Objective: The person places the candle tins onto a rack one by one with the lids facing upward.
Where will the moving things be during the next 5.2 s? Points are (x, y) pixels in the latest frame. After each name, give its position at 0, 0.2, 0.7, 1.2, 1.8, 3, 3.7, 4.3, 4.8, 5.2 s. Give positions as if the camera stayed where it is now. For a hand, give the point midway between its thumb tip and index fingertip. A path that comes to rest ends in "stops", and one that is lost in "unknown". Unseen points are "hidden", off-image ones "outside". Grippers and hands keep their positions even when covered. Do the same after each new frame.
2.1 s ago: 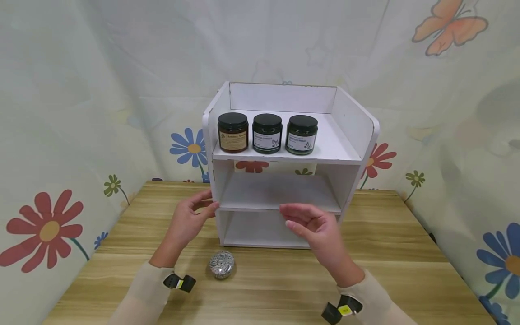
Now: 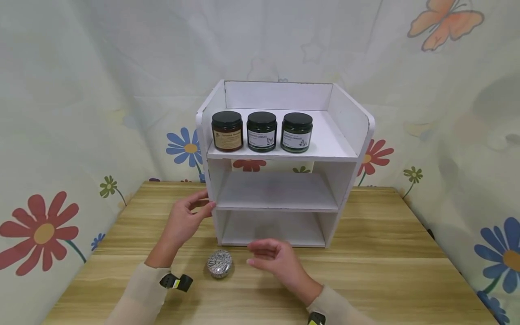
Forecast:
right hand: (245, 251) (244, 251) (236, 257) (230, 260) (222, 258) (213, 259) stops

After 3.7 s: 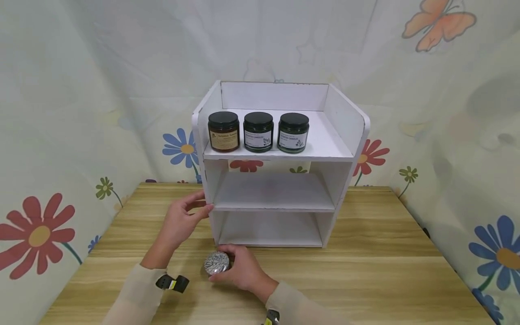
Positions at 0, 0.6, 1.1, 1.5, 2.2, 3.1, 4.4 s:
silver patterned round candle tin: (217, 265) (217, 265) (217, 265) (217, 264) (218, 265) (222, 265) (229, 271)
right hand: (210, 261) (210, 262) (210, 261) (211, 261) (211, 262) (215, 262) (223, 268)

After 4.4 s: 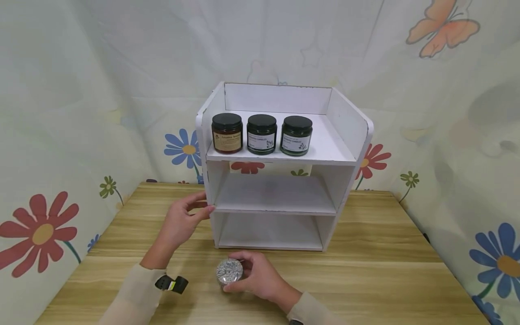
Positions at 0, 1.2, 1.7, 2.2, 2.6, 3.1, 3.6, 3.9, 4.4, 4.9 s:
silver patterned round candle tin: (229, 273) (239, 273) (249, 270) (257, 266) (263, 261) (269, 261) (278, 255) (284, 252) (290, 246) (295, 242)
right hand: (223, 270) (232, 270) (242, 266) (249, 264) (257, 258) (262, 258) (271, 252) (277, 248) (283, 244) (288, 239)

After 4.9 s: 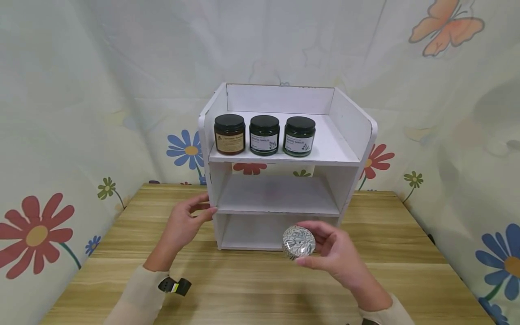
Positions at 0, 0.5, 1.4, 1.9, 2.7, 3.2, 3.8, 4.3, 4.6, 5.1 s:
silver patterned round candle tin: (298, 243) (301, 239) (306, 230) (309, 223) (317, 211) (320, 203) (324, 192) (327, 182) (329, 175) (333, 165)
right hand: (291, 241) (294, 237) (298, 227) (302, 220) (308, 209) (312, 201) (315, 190) (319, 180) (320, 174) (325, 163)

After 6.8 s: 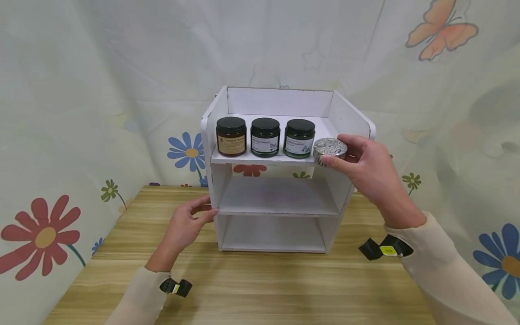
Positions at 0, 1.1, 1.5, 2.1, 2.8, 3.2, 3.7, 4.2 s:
left hand: (213, 201) (215, 202) (214, 202) (214, 202) (214, 202) (213, 201) (201, 189) (188, 176)
right hand: (322, 147) (323, 146) (324, 144) (325, 143) (326, 145) (337, 155) (367, 165) (362, 160)

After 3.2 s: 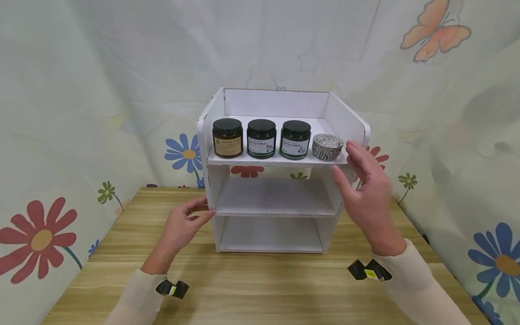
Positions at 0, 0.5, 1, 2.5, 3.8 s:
left hand: (210, 202) (198, 190) (186, 177) (178, 172) (174, 171)
right hand: (332, 156) (363, 166) (358, 160) (355, 166) (357, 170)

